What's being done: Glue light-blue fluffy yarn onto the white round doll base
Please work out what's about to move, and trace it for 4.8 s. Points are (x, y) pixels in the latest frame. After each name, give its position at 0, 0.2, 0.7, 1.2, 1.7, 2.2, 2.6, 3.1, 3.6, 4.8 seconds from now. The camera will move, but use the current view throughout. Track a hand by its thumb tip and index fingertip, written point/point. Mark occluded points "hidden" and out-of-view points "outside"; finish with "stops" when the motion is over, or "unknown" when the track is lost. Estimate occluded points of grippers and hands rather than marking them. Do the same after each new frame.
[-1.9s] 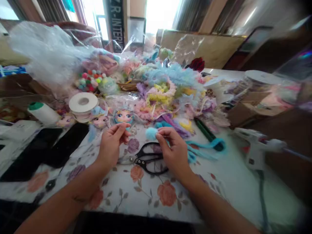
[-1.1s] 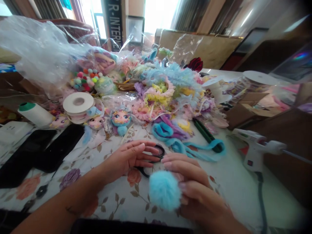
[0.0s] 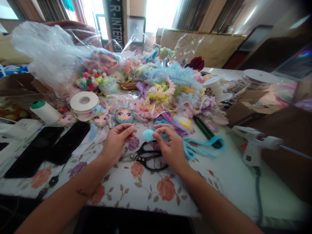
light-blue fluffy pom-pom: (148, 135) (145, 139) (138, 138) (138, 138) (144, 137) (145, 139) (145, 141) (145, 141) (169, 126) (152, 138)
left hand: (137, 126)/(136, 127) (145, 136)/(146, 128) (146, 138)/(146, 134) (145, 137)/(147, 135) (147, 139)/(146, 132) (145, 140)/(142, 136) (145, 137)/(145, 134) (145, 139)/(145, 134) (135, 127)/(134, 122) (120, 117)/(120, 114)
right hand: (154, 132)/(155, 136) (149, 135)/(151, 139) (147, 139)/(148, 141) (147, 137)/(149, 141) (148, 136)/(151, 137) (147, 142)/(144, 143) (149, 139)/(147, 142) (148, 140)/(146, 138) (168, 125)/(165, 126) (154, 128)/(152, 134)

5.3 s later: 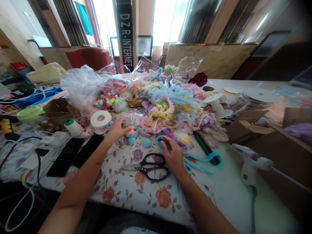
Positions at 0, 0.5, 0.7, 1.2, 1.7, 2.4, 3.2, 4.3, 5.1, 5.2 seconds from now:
doll head with light-blue yarn and white round base: (130, 129) (131, 131) (133, 130) (130, 122) (147, 145) (152, 145) (148, 147) (147, 148) (146, 152) (146, 152)
left hand: (132, 127)/(127, 121) (135, 131)/(130, 123) (137, 134)/(133, 125) (132, 119)/(126, 112) (150, 135)/(150, 140) (143, 138)/(150, 138) (148, 151)/(151, 139) (148, 147)/(149, 143) (153, 157)/(151, 146) (153, 156)/(151, 146)
right hand: (162, 141)/(161, 136) (158, 145)/(156, 140) (158, 145)/(156, 140) (159, 144)/(157, 140) (154, 152)/(157, 142) (156, 150)/(160, 140) (152, 154)/(157, 137) (159, 149)/(160, 137) (153, 150)/(147, 142) (153, 150)/(147, 142)

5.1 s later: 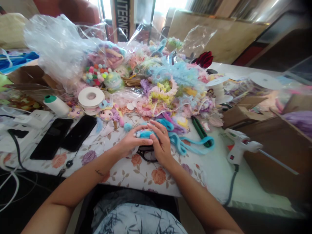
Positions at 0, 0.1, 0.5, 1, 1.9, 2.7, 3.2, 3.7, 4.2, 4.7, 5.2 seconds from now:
doll head with light-blue yarn and white round base: (145, 135) (146, 135) (141, 126) (119, 109) (123, 112) (126, 113) (129, 117) (145, 132) (146, 137) (144, 137) (123, 115)
white hot glue gun: (240, 144) (240, 144) (240, 144) (240, 144) (253, 129) (166, 130) (170, 131) (181, 132) (171, 127) (177, 126) (163, 137)
left hand: (153, 140)/(150, 129) (153, 140)/(150, 129) (140, 125)/(139, 121) (114, 106)/(113, 103) (123, 108)/(119, 107) (121, 108)/(121, 109) (129, 115)/(126, 110) (148, 132)/(146, 127) (151, 136)/(148, 133) (149, 136)/(145, 131) (122, 110)/(118, 110)
right hand: (153, 134)/(147, 125) (154, 133)/(147, 125) (171, 126)/(166, 117) (254, 168)/(280, 181) (219, 134)/(218, 134) (150, 139)/(147, 134) (153, 140)/(151, 132) (151, 138)/(159, 129) (151, 134)/(159, 135) (157, 130)/(160, 128) (146, 145)/(142, 142)

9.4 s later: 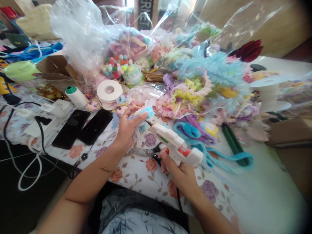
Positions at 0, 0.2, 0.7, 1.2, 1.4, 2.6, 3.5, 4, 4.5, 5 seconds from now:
doll head with light-blue yarn and white round base: (143, 115) (143, 115) (143, 115) (144, 115) (144, 116) (144, 116) (169, 140) (169, 142) (166, 144) (166, 145)
white hot glue gun: (174, 144) (173, 144) (174, 144) (177, 143) (175, 144) (179, 141) (218, 140) (217, 139) (212, 139) (211, 138)
left hand: (148, 112)/(139, 111) (148, 112)/(139, 111) (148, 112)/(140, 111) (148, 113)/(139, 111) (148, 112)/(140, 110) (145, 111)/(141, 110) (165, 128)/(173, 133) (171, 139)/(170, 135) (173, 145)/(164, 139) (171, 141)/(166, 140)
right hand: (163, 151)/(161, 160) (162, 152)/(161, 161) (162, 151)/(161, 160) (164, 149)/(163, 159) (164, 151)/(161, 159) (166, 149)/(163, 145) (177, 140)/(189, 137) (176, 143)/(191, 136) (173, 146)/(188, 137) (172, 145)/(184, 137)

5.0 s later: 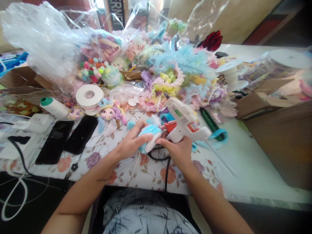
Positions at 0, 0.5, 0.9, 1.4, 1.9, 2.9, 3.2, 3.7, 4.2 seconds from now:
doll head with light-blue yarn and white round base: (150, 137) (150, 136) (151, 136) (151, 136) (150, 135) (154, 132) (154, 132) (154, 131) (157, 131)
left hand: (153, 132)/(149, 132) (150, 129)/(148, 132) (151, 129)/(149, 132) (153, 131)/(148, 131) (153, 130)/(148, 131) (151, 128)/(151, 127) (153, 130)/(151, 127) (154, 130)/(151, 127) (153, 130)/(158, 130)
right hand: (155, 135)/(165, 127) (156, 135)/(167, 125) (156, 134)/(167, 125) (157, 135)/(166, 132) (155, 135)/(165, 126) (159, 131)/(169, 127) (159, 132)/(169, 126) (160, 131)/(169, 125) (159, 132)/(169, 132)

